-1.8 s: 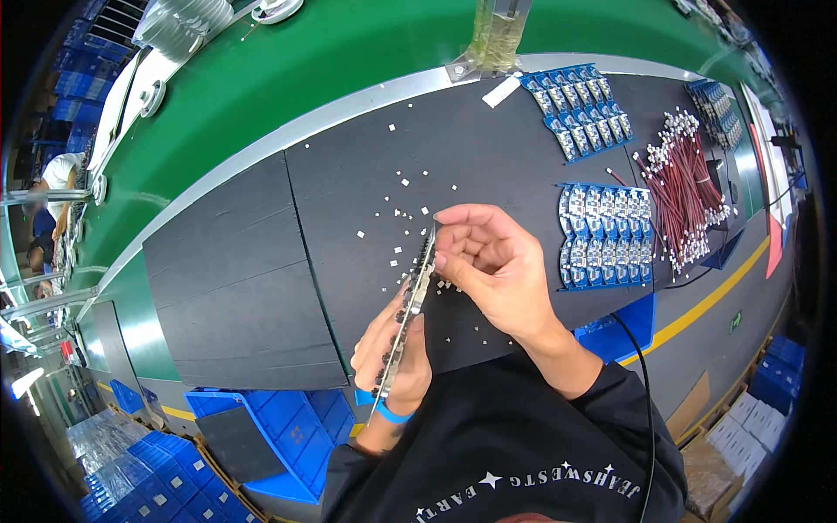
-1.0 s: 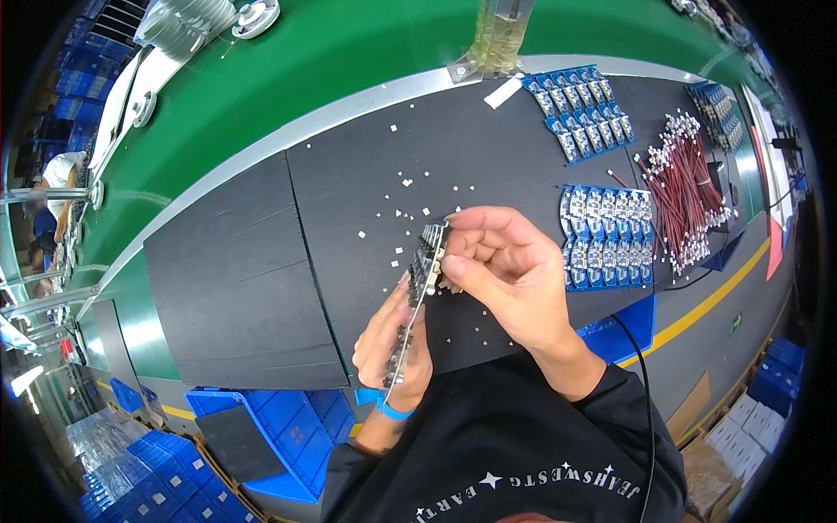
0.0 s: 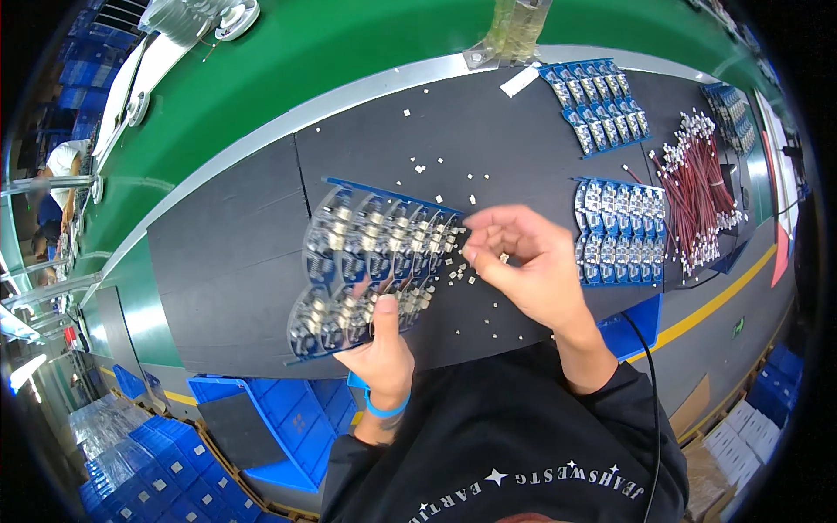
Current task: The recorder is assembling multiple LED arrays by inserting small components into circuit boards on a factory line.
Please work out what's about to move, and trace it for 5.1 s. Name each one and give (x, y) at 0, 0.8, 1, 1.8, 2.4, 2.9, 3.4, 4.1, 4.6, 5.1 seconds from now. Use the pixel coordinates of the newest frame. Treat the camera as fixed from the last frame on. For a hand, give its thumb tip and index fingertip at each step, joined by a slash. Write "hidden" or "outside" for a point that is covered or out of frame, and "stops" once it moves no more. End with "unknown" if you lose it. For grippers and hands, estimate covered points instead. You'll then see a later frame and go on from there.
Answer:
blue circuit board panel: (369, 268) (394, 279) (401, 278) (414, 278) (418, 279) (419, 274) (419, 272) (426, 268) (428, 265) (422, 263)
left hand: (387, 297)/(350, 275) (424, 326)/(385, 281) (426, 325)/(393, 285) (427, 319)/(416, 298) (430, 312)/(422, 289) (427, 306)/(421, 280) (425, 301)/(419, 273) (429, 300)/(419, 267) (429, 300)/(417, 266) (428, 294)/(415, 259)
right hand: (471, 252)/(471, 223) (451, 279)/(457, 244) (451, 280)/(460, 249) (449, 281)/(454, 253) (443, 284)/(447, 248) (437, 293)/(440, 252) (437, 293)/(440, 253) (434, 304)/(435, 260) (441, 302)/(442, 252) (436, 316)/(434, 258)

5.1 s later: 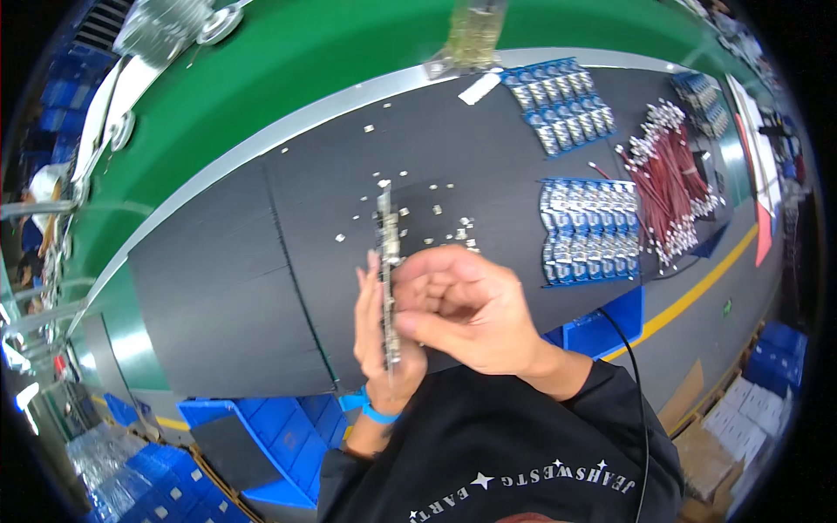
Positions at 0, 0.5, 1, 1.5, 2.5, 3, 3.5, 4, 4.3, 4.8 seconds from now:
blue circuit board panel: (388, 277) (344, 249) (492, 259) (615, 229) (598, 228) stops
blue circuit board panel: (560, 106) (560, 106) (560, 106) (560, 106) (560, 106) (560, 106) (603, 121) (379, 240) (378, 272) (401, 278)
left hand: (400, 306)/(384, 272) (368, 317)/(338, 275) (490, 328)/(472, 264) (547, 295)/(548, 261) (559, 292)/(563, 254) (564, 297)/(568, 264) (487, 283)/(429, 208) (402, 311)/(387, 260) (422, 323)/(390, 282) (425, 313)/(418, 292)
right hand: (404, 328)/(397, 272) (461, 255)/(461, 220) (562, 252)/(558, 216) (641, 276)/(643, 261) (616, 192)/(609, 180) (576, 122)/(605, 94) (648, 113)/(643, 112) (506, 263)/(518, 266) (441, 301)/(448, 296) (440, 295)/(451, 300)

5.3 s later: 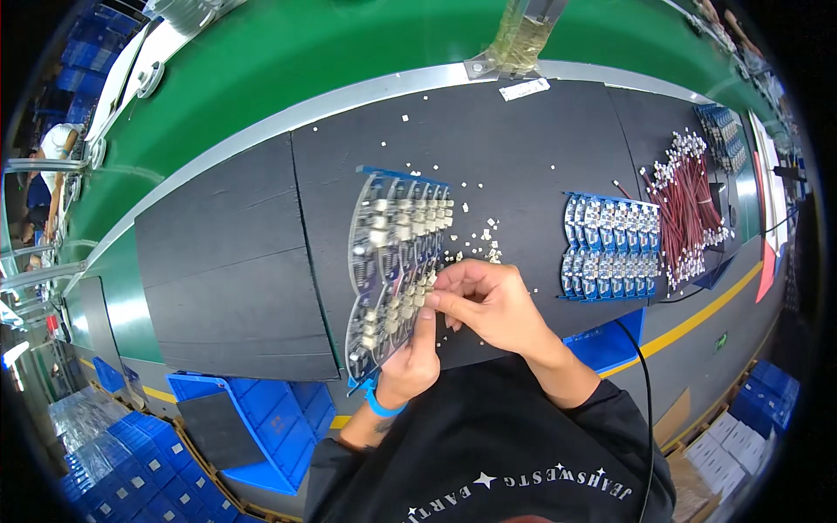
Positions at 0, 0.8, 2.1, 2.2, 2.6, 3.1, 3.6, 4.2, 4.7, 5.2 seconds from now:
blue circuit board panel: (398, 268) (429, 269) (426, 259) (392, 243) (406, 257) (369, 268) (375, 285) (391, 292) (392, 289) (417, 289)
left hand: (431, 314)/(411, 276) (422, 305)/(411, 271) (428, 288)/(401, 255) (411, 276)/(395, 252) (428, 297)/(417, 271) (367, 290)/(349, 277) (381, 300)/(364, 301) (395, 297)/(384, 291) (393, 294)/(378, 286) (399, 291)/(390, 283)
right hand: (434, 294)/(435, 291) (433, 292)/(437, 293) (427, 305)/(425, 302) (444, 297)/(442, 294) (408, 322)/(405, 315) (450, 249)/(448, 247) (439, 258)/(441, 256) (428, 254)/(425, 254) (428, 261)/(425, 261) (447, 264)/(439, 265)

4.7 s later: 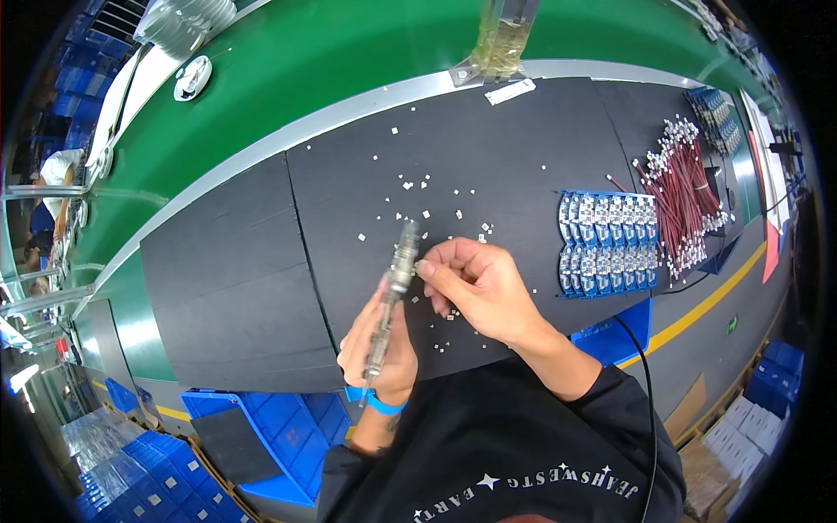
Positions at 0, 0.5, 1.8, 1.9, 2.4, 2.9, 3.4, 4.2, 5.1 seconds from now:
blue circuit board panel: (392, 298) (416, 298) (389, 314) (387, 314) (398, 315) (415, 311) (409, 311) (417, 307) (420, 300)
left hand: (393, 303)/(378, 296) (398, 300)/(389, 293) (394, 328)/(377, 323) (393, 328)/(376, 323) (399, 323)/(389, 322) (413, 323)/(397, 324) (408, 321)/(394, 322) (412, 318)/(400, 308) (413, 312)/(401, 307)
right hand: (424, 270)/(421, 269) (441, 272)/(434, 273) (442, 257)/(448, 239) (443, 258)/(448, 239) (438, 258)/(445, 237) (435, 268)/(440, 243) (433, 267)/(436, 231) (437, 270)/(438, 229) (450, 273)/(452, 221)

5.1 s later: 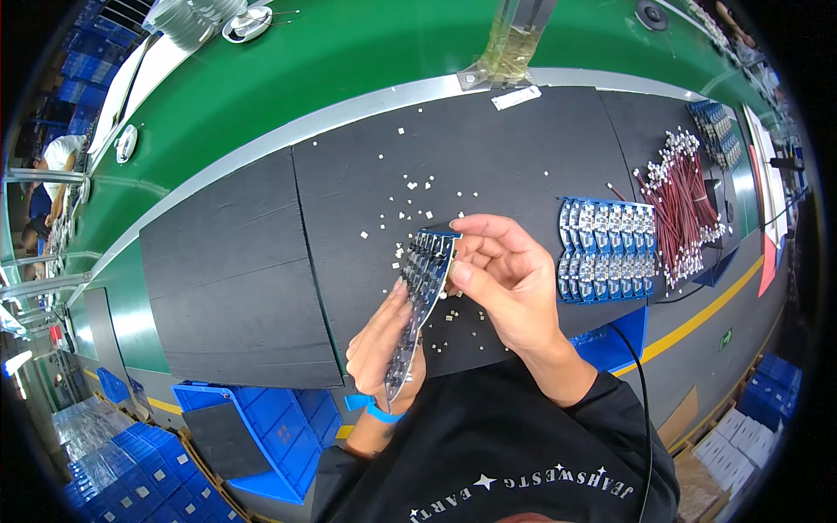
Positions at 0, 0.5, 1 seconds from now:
blue circuit board panel: (420, 299) (422, 297) (395, 283)
left hand: (413, 311)/(401, 305) (412, 311)/(402, 306) (390, 303)/(378, 294)
right hand: (452, 273)/(456, 222) (456, 265)/(456, 217) (471, 265)/(477, 228)

